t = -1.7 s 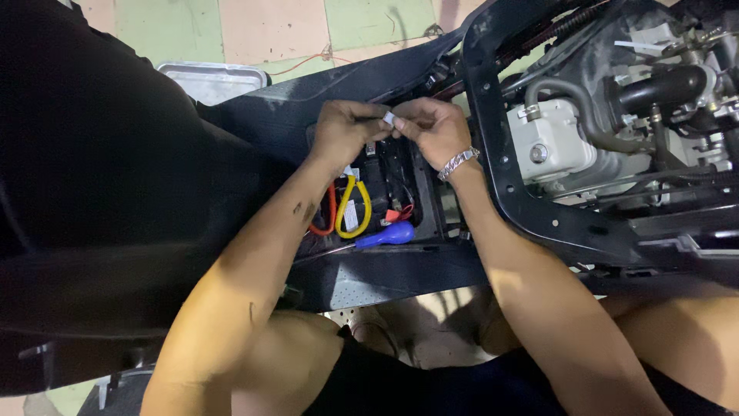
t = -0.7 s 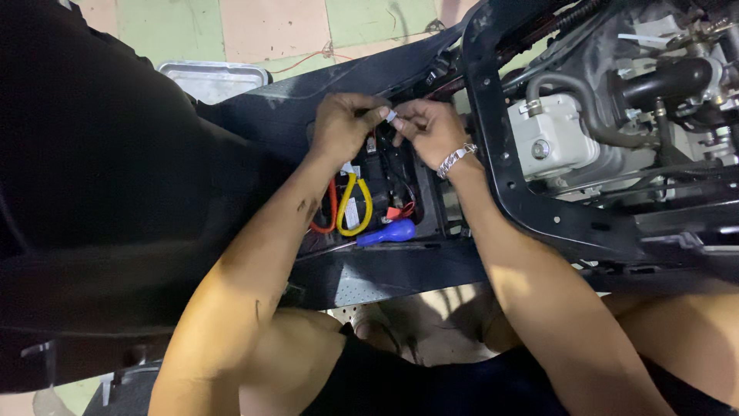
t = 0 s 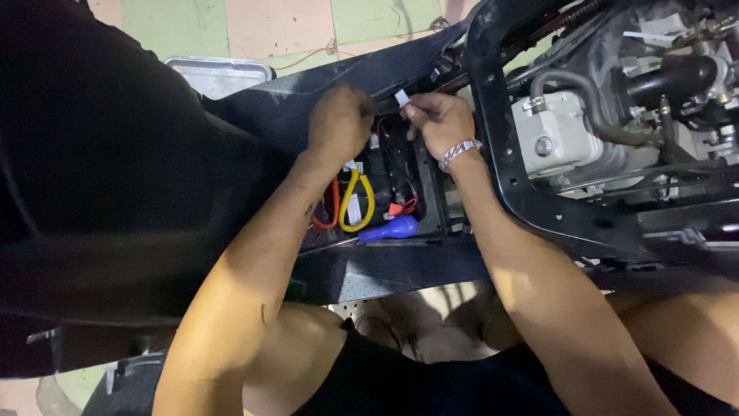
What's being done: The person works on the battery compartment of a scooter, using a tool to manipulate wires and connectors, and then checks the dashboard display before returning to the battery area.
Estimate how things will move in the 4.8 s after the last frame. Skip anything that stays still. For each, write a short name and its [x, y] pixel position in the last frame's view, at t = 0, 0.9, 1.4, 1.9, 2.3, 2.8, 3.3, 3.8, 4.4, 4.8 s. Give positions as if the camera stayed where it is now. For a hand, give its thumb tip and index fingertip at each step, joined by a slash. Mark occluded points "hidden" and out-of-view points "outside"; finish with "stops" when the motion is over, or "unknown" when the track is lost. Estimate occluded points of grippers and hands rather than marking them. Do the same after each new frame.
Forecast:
white wire connector: [402, 98] [399, 95] [408, 92] [406, 93] [407, 89] [404, 93] [394, 118] [395, 116] [393, 124] [394, 131]
left hand: [368, 118]/[372, 113] [399, 164]/[394, 148] [401, 166]/[387, 131] [403, 140]/[401, 129] [402, 150]/[398, 148] [393, 163]/[397, 145] [391, 147]/[390, 130] [382, 136]/[374, 114] [385, 136]/[379, 119] [384, 140]/[385, 123]
right hand: [408, 109]/[406, 104] [405, 107]/[406, 100] [412, 105]/[412, 98] [411, 106]/[411, 98] [412, 103]/[412, 97] [410, 106]/[409, 99] [408, 125]/[407, 118] [408, 124]/[408, 118] [410, 134]/[405, 123] [409, 136]/[405, 130]

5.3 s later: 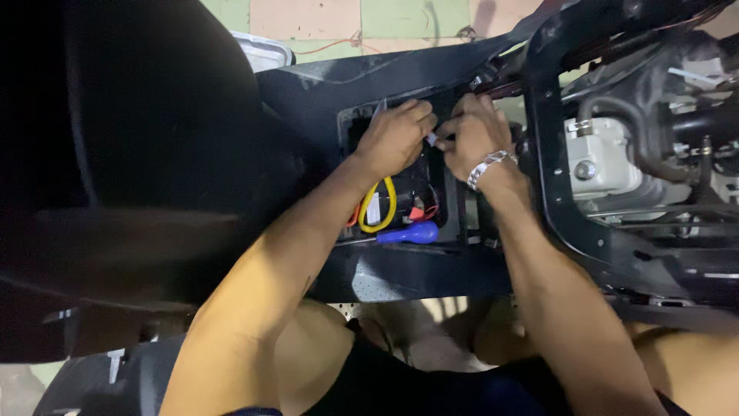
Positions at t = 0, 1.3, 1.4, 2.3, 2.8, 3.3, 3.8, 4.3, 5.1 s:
left hand: [420, 139]/[431, 125] [418, 127]/[438, 103] [420, 128]/[436, 114] [419, 129]/[434, 104] [436, 129]/[443, 113] [421, 133]/[436, 111] [423, 136]/[421, 135] [422, 148]/[426, 138] [419, 130]/[410, 124]

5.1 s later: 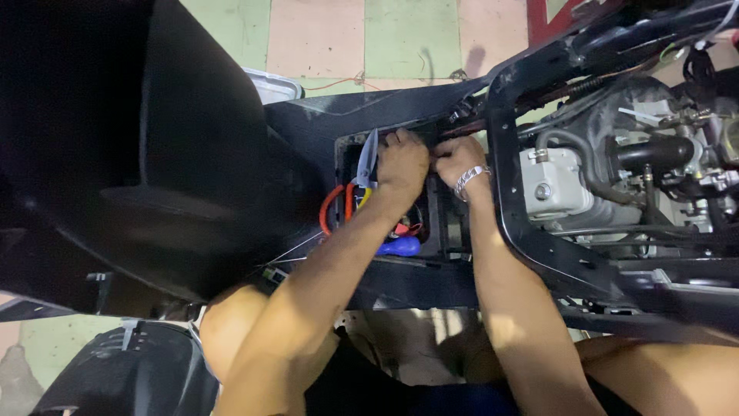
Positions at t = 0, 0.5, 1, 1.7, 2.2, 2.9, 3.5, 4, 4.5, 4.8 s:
left hand: [415, 148]/[407, 143] [408, 141]/[403, 149] [418, 138]/[413, 137] [418, 145]/[417, 152] [415, 159]/[413, 153] [426, 147]/[414, 153] [427, 137]/[417, 141] [432, 138]/[424, 138] [421, 144]/[410, 144] [423, 142]/[424, 136]

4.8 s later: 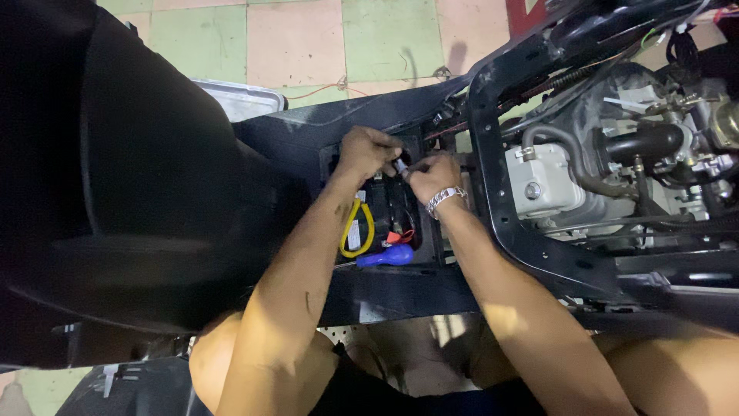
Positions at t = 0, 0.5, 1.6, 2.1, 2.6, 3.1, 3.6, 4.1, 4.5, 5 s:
left hand: [400, 152]/[401, 146] [392, 173]/[399, 159] [389, 176]/[398, 168] [388, 181]/[399, 169] [389, 181]/[396, 171] [392, 177]/[398, 165] [381, 172]/[381, 158] [386, 177]/[388, 163] [384, 183]/[390, 166] [384, 184]/[388, 166]

